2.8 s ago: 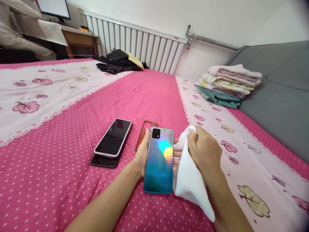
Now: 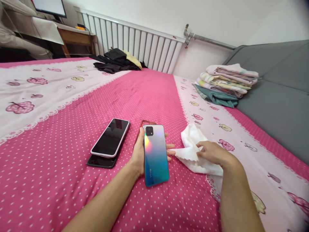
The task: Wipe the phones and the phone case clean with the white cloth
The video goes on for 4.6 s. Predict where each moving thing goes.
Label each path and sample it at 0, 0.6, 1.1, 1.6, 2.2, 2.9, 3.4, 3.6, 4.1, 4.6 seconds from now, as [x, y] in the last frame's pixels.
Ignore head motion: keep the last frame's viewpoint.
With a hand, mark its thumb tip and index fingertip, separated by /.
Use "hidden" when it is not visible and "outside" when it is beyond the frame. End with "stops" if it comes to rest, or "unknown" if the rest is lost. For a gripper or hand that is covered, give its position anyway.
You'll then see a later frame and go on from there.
blue gradient smartphone: [156, 155] [157, 156] [156, 154] [157, 156] [157, 156] [158, 160] [157, 160] [157, 160] [159, 163] [159, 164]
white cleaning cloth: [196, 151] [182, 153] [181, 154] [198, 151] [200, 147] [189, 149] [188, 150] [191, 142] [187, 154] [192, 142]
left hand: [143, 129]/[168, 135] [144, 130]/[172, 135] [143, 130]/[170, 135] [147, 131]/[169, 139] [145, 130]/[168, 137] [149, 132]/[177, 145] [150, 131]/[179, 146] [150, 132]/[178, 144] [152, 133]/[182, 151] [152, 134]/[179, 146]
right hand: [197, 150]/[196, 148] [177, 136]/[182, 128] [175, 141]/[171, 132] [165, 140]/[170, 137] [171, 142]/[159, 136] [175, 137]/[169, 137] [176, 139]/[169, 139] [175, 148]/[167, 150] [177, 138]/[172, 137] [172, 154]/[169, 160]

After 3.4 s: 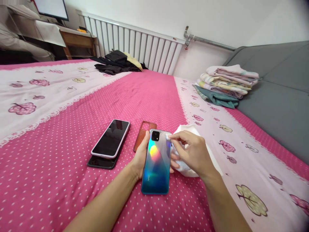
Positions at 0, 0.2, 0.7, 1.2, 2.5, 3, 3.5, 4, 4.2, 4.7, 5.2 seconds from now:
blue gradient smartphone: [157, 161] [157, 161] [159, 164] [159, 165] [160, 167] [158, 163] [160, 168] [156, 161] [155, 161] [157, 165] [168, 147]
white cleaning cloth: [187, 151] [190, 143] [187, 155] [192, 143] [194, 155] [197, 146] [196, 154] [185, 160] [183, 158] [193, 151] [189, 159]
left hand: [149, 132]/[179, 147] [150, 132]/[178, 145] [152, 134]/[182, 152] [152, 135]/[178, 147] [155, 137]/[181, 169] [152, 134]/[173, 145] [156, 137]/[180, 166] [149, 132]/[180, 147] [147, 130]/[176, 145] [151, 134]/[182, 152] [155, 135]/[181, 147]
right hand: [175, 140]/[169, 140] [174, 149]/[167, 151] [176, 139]/[171, 138] [172, 155]/[168, 161] [172, 139]/[169, 139] [166, 155]/[162, 159] [171, 138]/[169, 138] [175, 136]/[174, 138] [174, 133]/[175, 134] [169, 137]/[171, 146] [184, 127]/[183, 133]

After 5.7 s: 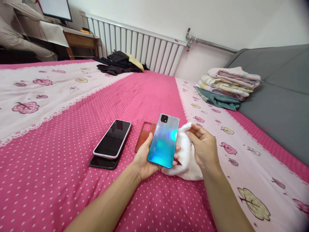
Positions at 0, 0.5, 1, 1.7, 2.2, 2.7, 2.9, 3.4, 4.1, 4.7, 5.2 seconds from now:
blue gradient smartphone: [164, 140] [169, 143] [165, 141] [166, 143] [163, 140] [162, 138] [161, 138] [167, 141] [170, 145] [169, 143] [174, 151]
white cleaning cloth: [187, 157] [189, 163] [188, 165] [191, 164] [192, 162] [199, 150] [200, 152] [204, 158] [206, 162] [208, 161] [194, 176]
left hand: [153, 134]/[175, 140] [158, 136]/[179, 147] [154, 135]/[175, 141] [156, 137]/[174, 143] [154, 134]/[170, 137] [152, 134]/[167, 139] [152, 133]/[165, 139] [158, 137]/[170, 144] [160, 139]/[172, 144] [159, 138]/[171, 146] [168, 143]/[179, 163]
right hand: [186, 131]/[188, 125] [189, 131]/[185, 125] [175, 137]/[170, 136] [172, 142]/[167, 142] [170, 142]/[166, 141] [167, 152]/[164, 155] [164, 156]/[160, 158] [166, 143]/[161, 143] [168, 143]/[164, 144] [167, 146]/[161, 145] [184, 133]/[180, 129]

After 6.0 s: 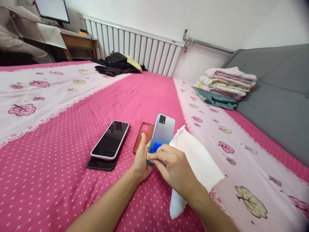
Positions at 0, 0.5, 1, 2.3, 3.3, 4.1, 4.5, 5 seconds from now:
blue gradient smartphone: [161, 138] [164, 140] [167, 144] [173, 152] [165, 143] [166, 144] [170, 151] [165, 144]
white cleaning cloth: [199, 164] [188, 180] [191, 179] [199, 175] [193, 178] [191, 182] stops
left hand: [145, 132]/[162, 143] [151, 133]/[171, 139] [153, 135]/[176, 147] [159, 140]/[182, 162] [152, 134]/[170, 141] [153, 135]/[172, 143] [159, 139]/[176, 149] [151, 134]/[174, 142]
right hand: [154, 158]/[147, 158] [173, 140]/[168, 138] [181, 135]/[177, 134] [195, 129]/[193, 126] [164, 153]/[159, 154] [167, 147]/[162, 147] [171, 139]/[166, 137] [177, 138]/[173, 138]

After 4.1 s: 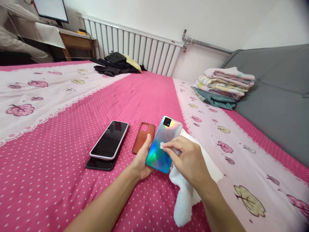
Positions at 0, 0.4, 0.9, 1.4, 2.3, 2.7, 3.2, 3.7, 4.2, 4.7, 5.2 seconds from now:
blue gradient smartphone: [164, 144] [169, 151] [164, 143] [159, 140] [153, 136] [154, 138] [152, 137] [155, 136] [166, 157] [165, 160] [165, 160]
white cleaning cloth: [189, 182] [188, 183] [187, 182] [188, 182] [190, 177] [194, 167] [188, 178] [184, 183] [187, 175] [186, 190] [284, 227]
translucent red-brown phone case: [143, 137] [143, 137] [143, 137] [143, 137] [143, 137] [143, 137] [143, 137] [143, 137] [143, 137] [143, 137] [138, 152]
left hand: [152, 135]/[171, 143] [158, 139]/[175, 149] [150, 134]/[173, 142] [147, 132]/[164, 135] [142, 132]/[163, 136] [145, 135]/[166, 140] [141, 134]/[161, 136] [146, 132]/[163, 136] [166, 148]/[173, 151] [154, 146]/[146, 133] [146, 161]/[138, 143]
right hand: [166, 146]/[161, 146] [170, 139]/[164, 137] [176, 138]/[172, 138] [166, 151]/[161, 151] [160, 157]/[155, 159] [151, 157]/[147, 158] [162, 153]/[156, 154] [167, 148]/[166, 147] [179, 136]/[179, 136] [177, 159]/[176, 158] unknown

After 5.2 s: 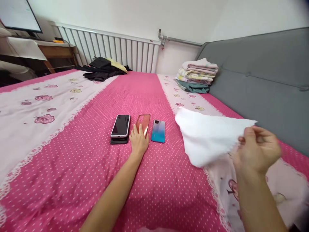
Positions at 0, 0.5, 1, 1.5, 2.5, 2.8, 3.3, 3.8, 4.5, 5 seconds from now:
white cleaning cloth: [208, 134] [198, 148] [197, 145] [197, 144] [196, 143] [196, 144] [196, 145] [190, 143] [154, 153] [150, 166]
translucent red-brown phone case: [142, 124] [126, 169] [128, 170] [128, 170] [101, 166] [101, 166] [103, 169] [118, 142] [110, 142] [114, 146]
left hand: [148, 134]/[140, 124] [130, 177]/[124, 158] [133, 178]/[127, 158] [134, 178]/[128, 159] [96, 164]/[113, 151] [93, 164]/[112, 153] [98, 166]/[112, 154] [125, 152]/[127, 134] [121, 156]/[126, 136] [125, 162]/[127, 139]
right hand: [242, 128]/[246, 130] [207, 165]/[203, 163] [198, 161]/[200, 158] [197, 158]/[197, 154] [195, 158]/[196, 154] [196, 160]/[196, 157] [197, 159]/[198, 161] [197, 129]/[203, 118] [137, 149]/[142, 144] [141, 143]/[144, 142]

